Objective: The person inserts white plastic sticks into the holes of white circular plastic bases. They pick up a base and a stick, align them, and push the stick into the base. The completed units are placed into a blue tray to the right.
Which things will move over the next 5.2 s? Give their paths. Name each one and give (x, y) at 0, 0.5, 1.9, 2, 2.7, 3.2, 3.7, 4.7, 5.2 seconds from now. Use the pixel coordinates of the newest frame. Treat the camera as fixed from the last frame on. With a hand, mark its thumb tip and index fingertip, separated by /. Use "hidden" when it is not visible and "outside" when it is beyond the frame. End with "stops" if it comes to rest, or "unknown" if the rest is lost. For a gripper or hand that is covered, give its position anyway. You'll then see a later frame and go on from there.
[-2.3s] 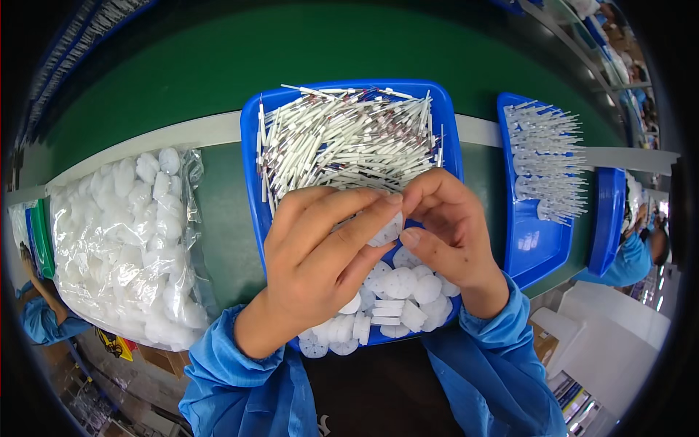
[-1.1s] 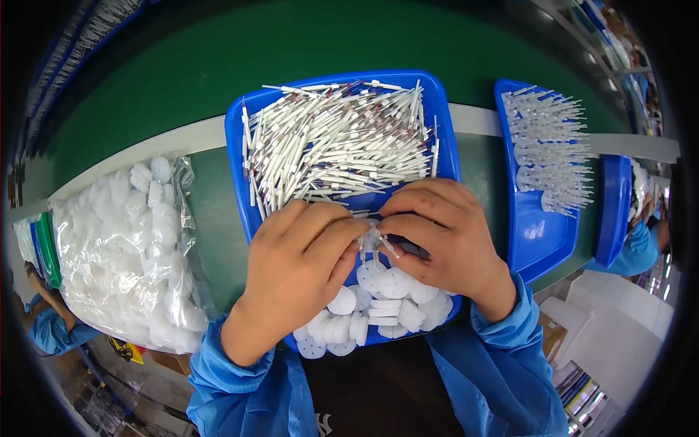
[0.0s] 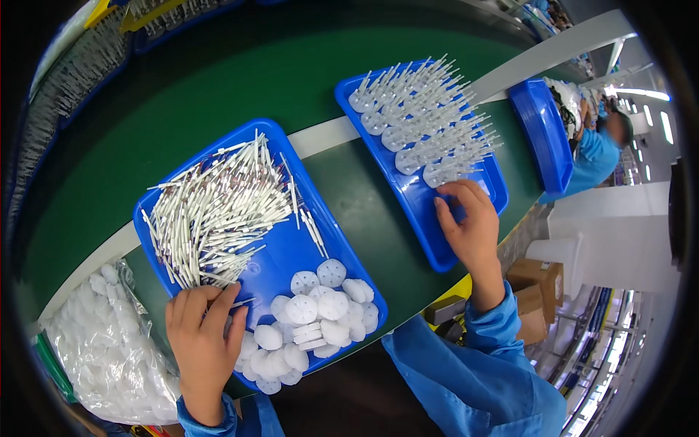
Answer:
white round plastic base: hidden hidden (219, 250) (219, 249) (230, 256) (231, 257) (251, 269) (172, 266) (193, 258)
thin white plastic stick: hidden hidden (261, 246) (264, 246) (260, 246) (268, 248) (249, 261) (210, 289) (225, 290)
thin white plastic stick: hidden hidden hidden hidden hidden hidden hidden (259, 298) (272, 258)
left hand: (239, 314)/(232, 291) (283, 297)/(288, 271) (227, 265)/(204, 232) (227, 264)/(207, 234) (231, 266)/(220, 231) (251, 271)/(225, 237) (260, 281)/(239, 251) (179, 270)/(165, 239) (203, 266)/(184, 238)
right hand: (441, 201)/(446, 191) (352, 263)/(350, 257) (258, 254)/(250, 239) (260, 257)/(251, 242) (255, 259)/(257, 242) (261, 260)/(251, 241) (255, 282)/(241, 249) (282, 288)/(270, 282) (278, 262)/(271, 255)

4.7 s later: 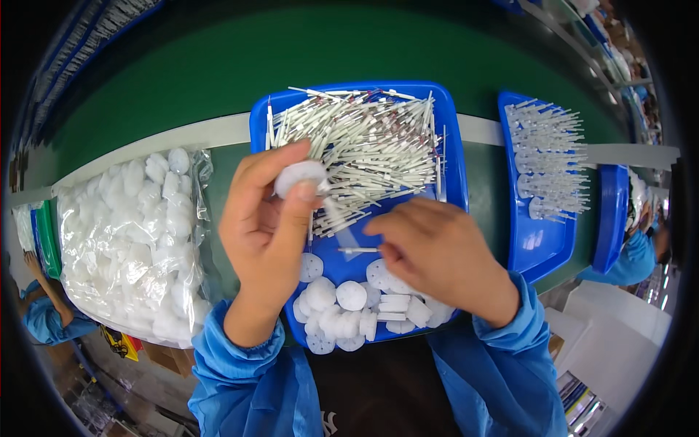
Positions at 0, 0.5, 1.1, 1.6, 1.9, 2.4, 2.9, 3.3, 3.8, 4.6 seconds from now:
white round plastic base: (300, 179) (325, 181) (348, 192) (367, 200) (369, 208) (375, 217) (387, 222) (365, 213) (333, 186) (346, 190)
thin white plastic stick: (339, 223) (348, 230) (379, 221) (386, 217) hidden hidden hidden hidden (357, 233) (362, 233)
thin white plastic stick: (363, 250) (408, 217) (396, 208) (400, 203) (390, 197) hidden hidden hidden (372, 221) (376, 220)
left hand: (307, 188)/(305, 147) (331, 195)/(326, 156) (348, 206)/(354, 169) (350, 209)/(370, 174) (358, 228)/(368, 187) (374, 233)/(386, 196) (378, 242)/(390, 199) (369, 231)/(376, 192) (334, 194)/(336, 155) (349, 204)/(354, 167)
right hand: (391, 249)/(383, 238) (402, 222)/(404, 213) (387, 221)/(390, 204) (384, 209)/(395, 198) (387, 212)/(400, 196) (386, 226)/(389, 186) (396, 225)/(402, 201) (410, 228)/(416, 211) (424, 209)/(411, 193) (391, 218)/(388, 199)

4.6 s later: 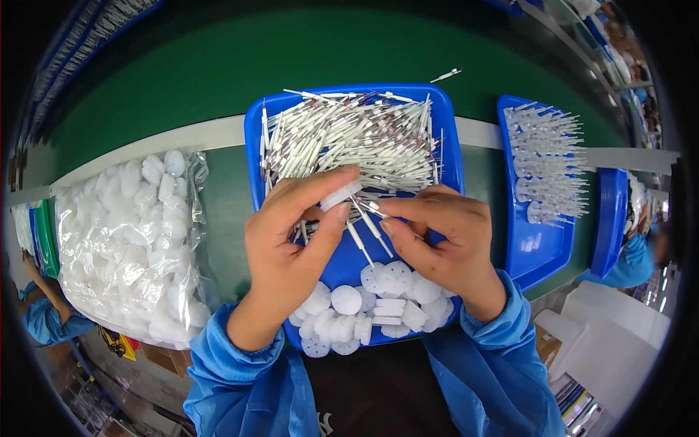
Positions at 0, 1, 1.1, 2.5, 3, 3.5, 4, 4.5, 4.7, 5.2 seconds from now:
white round plastic base: (341, 196) (359, 209) (359, 209) (373, 234) (384, 240) (388, 246) (341, 206) (344, 197) (339, 191) (356, 200)
thin white plastic stick: (357, 239) hidden hidden hidden hidden hidden (336, 252) (340, 245) (342, 242) hidden
thin white plastic stick: (371, 226) (381, 241) (380, 241) hidden hidden hidden (353, 250) (352, 244) (350, 239) (365, 235)
thin white plastic stick: (390, 211) (379, 199) (379, 199) hidden hidden hidden (365, 242) (373, 235) (371, 229) (387, 229)
thin white plastic stick: hidden hidden hidden hidden hidden hidden (401, 185) (395, 214) stops
left hand: (344, 209)/(349, 173) (353, 226)/(363, 188) (353, 225)/(362, 188) (362, 254)/(360, 250) (367, 259)/(367, 258) (369, 255)/(367, 253) (331, 216)/(346, 179) (326, 225)/(341, 167) (325, 218)/(337, 167) (334, 219)/(355, 185)
right hand: (387, 223)/(383, 204) (377, 217)/(389, 204) (376, 221)/(388, 206) (396, 249)/(394, 209) (397, 258)/(397, 221) (430, 219)/(429, 221) (414, 196)/(411, 183) (395, 221)/(391, 202) (396, 224)/(390, 202) (381, 219)/(390, 206)

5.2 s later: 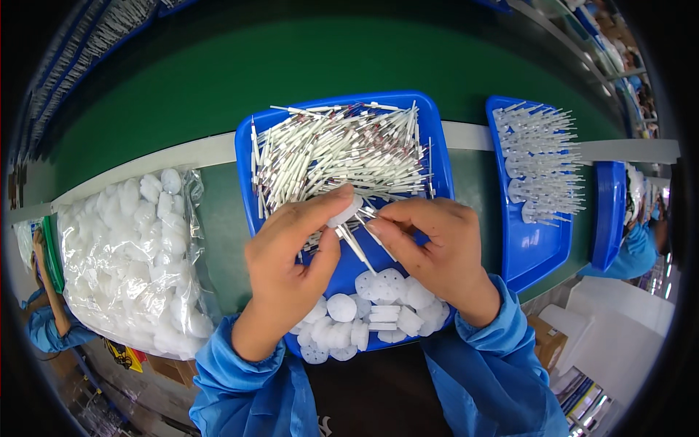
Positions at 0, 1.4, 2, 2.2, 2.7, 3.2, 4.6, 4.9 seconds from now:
white round plastic base: (345, 211) (368, 239) (325, 224) (340, 214) (339, 212) (346, 213) (357, 231) (363, 237)
thin white plastic stick: hidden hidden (316, 270) (348, 256) (339, 258) hidden hidden hidden
thin white plastic stick: (355, 245) hidden (324, 269) (353, 255) (344, 255) hidden hidden hidden
thin white plastic stick: (377, 238) hidden (342, 262) (369, 245) (350, 253) hidden hidden hidden
thin white plastic stick: (381, 220) hidden (347, 262) (376, 243) (366, 248) (371, 250) hidden hidden
thin white plastic stick: hidden hidden (388, 218) (428, 214) (390, 226) (383, 221) hidden hidden
left hand: (325, 230)/(342, 197) (368, 254)/(376, 214) (315, 237)/(333, 196) (328, 248)/(356, 190) (327, 230)/(331, 190) (334, 232)/(342, 199) (363, 253)/(351, 211) (366, 258)/(364, 221)
right hand: (371, 228)/(379, 215) (380, 245)/(384, 218) (401, 226)/(391, 202) (399, 227)/(412, 208) (379, 232)/(382, 217) (380, 233)/(381, 217) (393, 234)/(393, 199) (382, 241)/(378, 212)

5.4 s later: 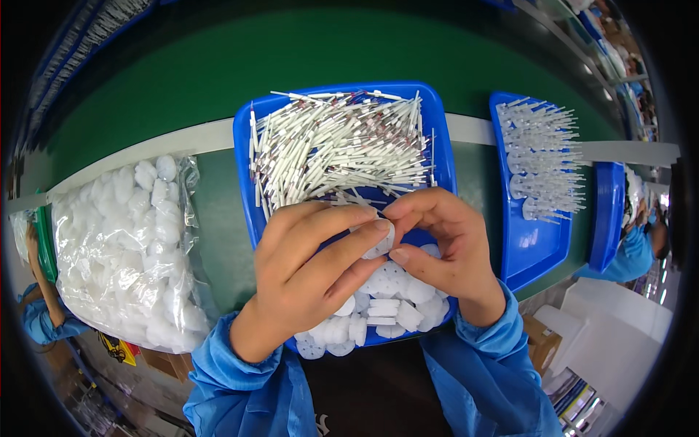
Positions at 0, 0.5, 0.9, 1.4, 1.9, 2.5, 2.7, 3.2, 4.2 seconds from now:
white round plastic base: (376, 238) (388, 234) (387, 247) (382, 243) (517, 221) (520, 210) stops
white round plastic base: hidden hidden hidden hidden hidden hidden hidden (351, 168) (353, 187)
left hand: (369, 257)/(377, 227) (353, 257)/(376, 215) (356, 251)/(376, 227) (349, 250)/(356, 237) (313, 253)/(321, 240) (334, 270)/(347, 244) (369, 287)/(382, 261) (341, 191)/(343, 174) (343, 206)/(344, 150)
right hand: (385, 252)/(388, 217) (411, 246)/(411, 236) (406, 247)/(403, 235) (398, 255)/(396, 245) (518, 242)/(520, 234) (430, 230)/(433, 219) (416, 214)/(409, 201) (396, 207)/(393, 186) (391, 214)/(391, 196)

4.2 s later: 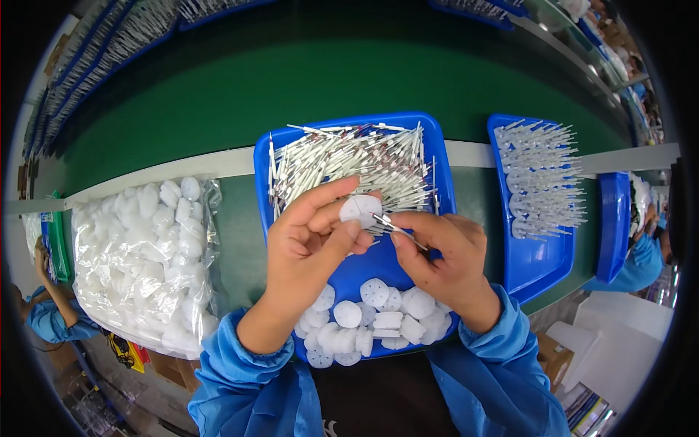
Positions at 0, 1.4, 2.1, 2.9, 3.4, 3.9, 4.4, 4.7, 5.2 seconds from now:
white round plastic base: (360, 211) (361, 223) (385, 239) (390, 258) (324, 208) (341, 210) (352, 218) (364, 225) (360, 229)
thin white plastic stick: (401, 232) (381, 216) hidden hidden (351, 243) (367, 245) (373, 242) hidden hidden
left hand: (351, 228)/(352, 178) (359, 240)/(364, 202) (371, 249)/(369, 255) (365, 262)/(368, 259) (330, 217)/(320, 194) (344, 221)/(344, 191) (345, 226)/(355, 198) (356, 240)/(365, 207) (368, 244)/(364, 207)
right hand: (395, 235)/(394, 219) (380, 229)/(389, 214) (388, 252)/(390, 218) (405, 240)/(404, 223) (386, 253)/(382, 248) (381, 238)/(373, 216) (375, 231)/(379, 217) (384, 223)/(390, 216) (387, 233)/(386, 200)

